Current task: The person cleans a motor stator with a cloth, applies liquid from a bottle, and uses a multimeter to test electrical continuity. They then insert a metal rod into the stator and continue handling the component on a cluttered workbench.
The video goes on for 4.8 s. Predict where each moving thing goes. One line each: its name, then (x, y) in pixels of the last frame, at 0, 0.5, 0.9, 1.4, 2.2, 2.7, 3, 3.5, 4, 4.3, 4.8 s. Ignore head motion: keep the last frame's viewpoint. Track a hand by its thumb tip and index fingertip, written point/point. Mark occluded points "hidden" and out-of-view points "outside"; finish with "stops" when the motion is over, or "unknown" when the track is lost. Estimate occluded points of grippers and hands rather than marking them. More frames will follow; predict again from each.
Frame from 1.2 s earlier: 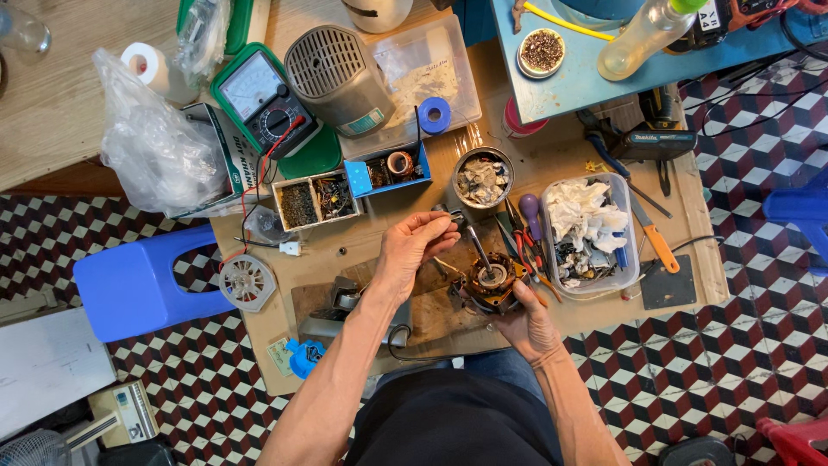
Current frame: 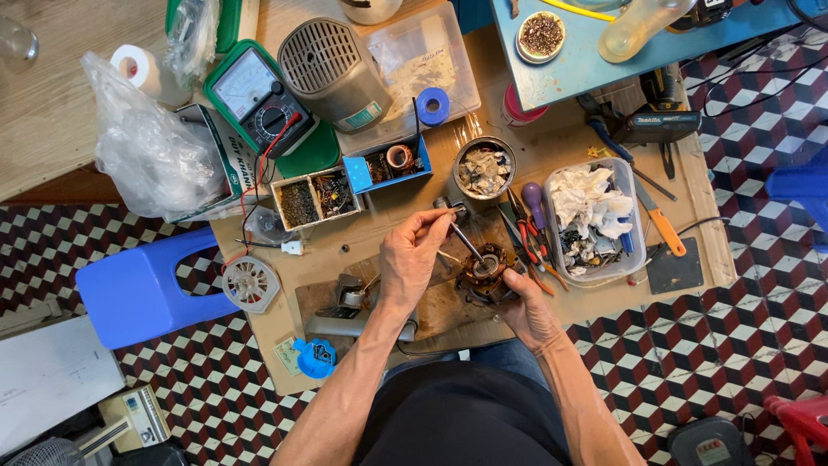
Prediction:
motor stator with metal rotor shaft: (488, 274) (486, 273) (485, 277) (482, 284) (496, 281) stops
gray fan base with neck and motor bracket: (362, 308) (362, 308) (362, 308) (362, 308) (362, 308) (362, 308) (362, 308) (362, 308) (362, 308) (362, 308) (406, 274)
left hand: (446, 221)/(448, 211) (454, 240)/(451, 223) (469, 261)/(469, 245) (459, 279)/(460, 267) (479, 278)/(473, 265) (490, 277)/(481, 268) (491, 281)/(484, 273) (491, 284)/(485, 275) (485, 279)/(479, 261) (377, 227)/(389, 223) (443, 220)/(424, 209)
right hand: (510, 273)/(489, 262) (508, 275)/(488, 262) (508, 282)/(487, 267) (497, 292)/(485, 267) (519, 285)/(494, 266) (522, 288)/(500, 267) (522, 290)/(497, 269) (523, 290)/(496, 270) (527, 288)/(502, 269) (529, 283)/(497, 264) (527, 287)/(512, 273)

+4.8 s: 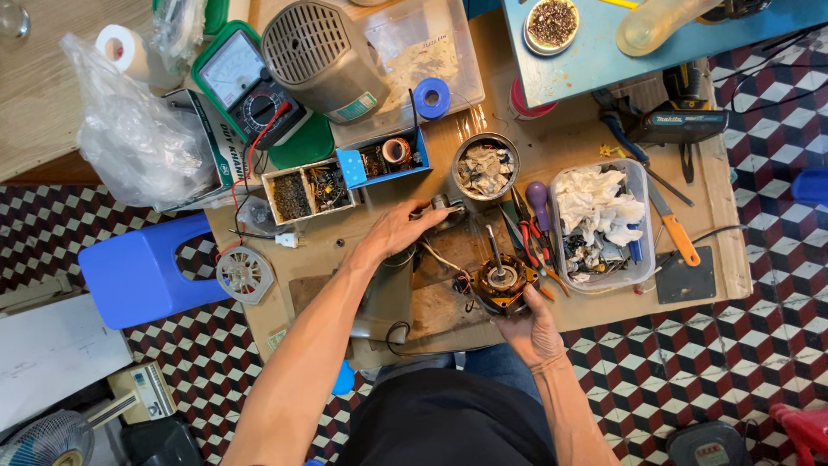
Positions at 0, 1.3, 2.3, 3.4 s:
gray fan base with neck and motor bracket: (387, 287) (342, 330) (341, 334) (338, 356)
left hand: (443, 215)/(424, 201) (331, 226)/(379, 224) (362, 225)/(386, 187) (380, 253)/(366, 187)
right hand: (528, 290)/(514, 273) (524, 284)/(501, 250) (531, 288)/(517, 260) (516, 293)/(506, 270)

